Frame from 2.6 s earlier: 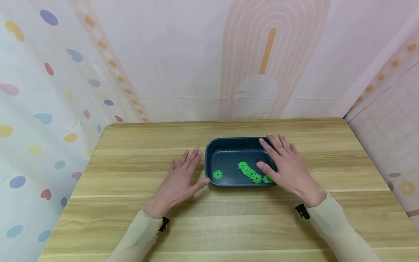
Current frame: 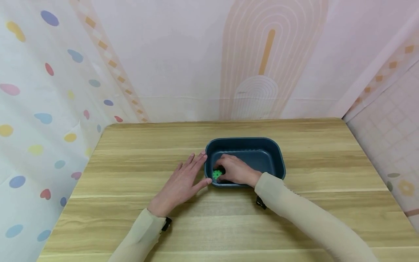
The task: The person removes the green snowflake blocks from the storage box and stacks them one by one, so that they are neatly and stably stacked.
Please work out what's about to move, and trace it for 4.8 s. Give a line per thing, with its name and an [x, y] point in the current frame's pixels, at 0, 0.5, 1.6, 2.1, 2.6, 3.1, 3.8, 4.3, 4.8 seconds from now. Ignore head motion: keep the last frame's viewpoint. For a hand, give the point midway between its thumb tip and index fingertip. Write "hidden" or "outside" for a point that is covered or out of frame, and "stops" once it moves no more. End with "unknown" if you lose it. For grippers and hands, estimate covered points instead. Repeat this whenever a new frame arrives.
green snowflake block: [217, 175] [219, 174] [223, 170] [226, 166] [231, 164] [237, 160] [252, 156] [263, 152] [278, 150]
right hand: [206, 174] [207, 175] [209, 170] [212, 167] [218, 164] [224, 161] [238, 157] [250, 152] [265, 150]

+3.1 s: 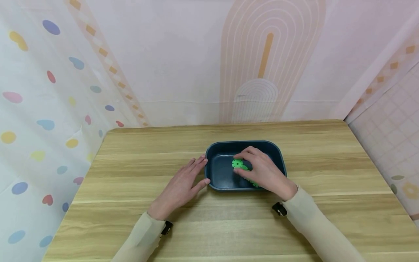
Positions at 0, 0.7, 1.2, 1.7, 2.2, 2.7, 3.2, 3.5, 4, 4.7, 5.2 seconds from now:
green snowflake block: [237, 164] [252, 159] [263, 155] [278, 153] [292, 153] [303, 154] [307, 156] [307, 158] [308, 161] [305, 162] [303, 164]
right hand: [224, 165] [238, 160] [250, 155] [265, 153] [279, 154] [290, 155] [294, 156] [295, 158] [296, 161] [292, 161] [290, 163]

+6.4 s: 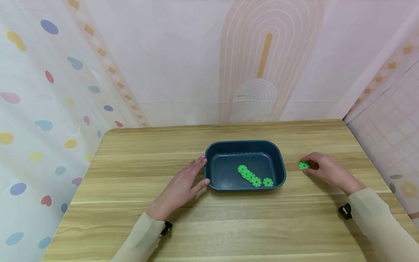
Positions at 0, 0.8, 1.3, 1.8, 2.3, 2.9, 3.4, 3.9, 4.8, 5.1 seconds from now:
right hand: [291, 166] [292, 163] [288, 158] [268, 163] [246, 167] [235, 168] [229, 170] [225, 170] [225, 173] [225, 174]

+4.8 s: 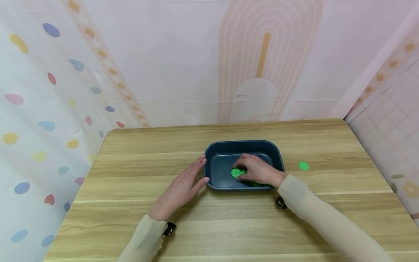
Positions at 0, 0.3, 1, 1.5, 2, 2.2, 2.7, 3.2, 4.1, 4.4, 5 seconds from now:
green snowflake block: [236, 172] [236, 173] [235, 169] [238, 167] [243, 164] [245, 163] [250, 162] [259, 159] [284, 154] [290, 155] [299, 156]
right hand: [225, 173] [225, 173] [225, 169] [228, 167] [232, 165] [234, 164] [239, 164] [248, 160] [272, 155] [278, 155] [287, 157]

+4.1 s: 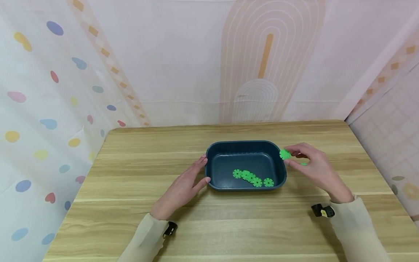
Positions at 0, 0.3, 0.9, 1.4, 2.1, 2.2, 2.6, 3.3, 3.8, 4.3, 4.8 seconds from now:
green snowflake block: [285, 154] [292, 155] [300, 157] [303, 159] [306, 161] [306, 162] [306, 163] stops
right hand: [273, 155] [279, 156] [288, 158] [291, 159] [296, 161] [296, 162] [295, 163] [294, 165] stops

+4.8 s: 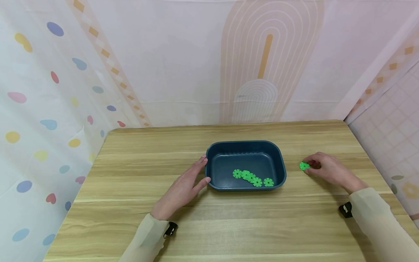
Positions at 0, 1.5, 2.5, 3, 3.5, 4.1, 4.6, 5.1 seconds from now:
right hand: [293, 167] [290, 159] [263, 164] [250, 166] [240, 167] [232, 168] [228, 170] [227, 171]

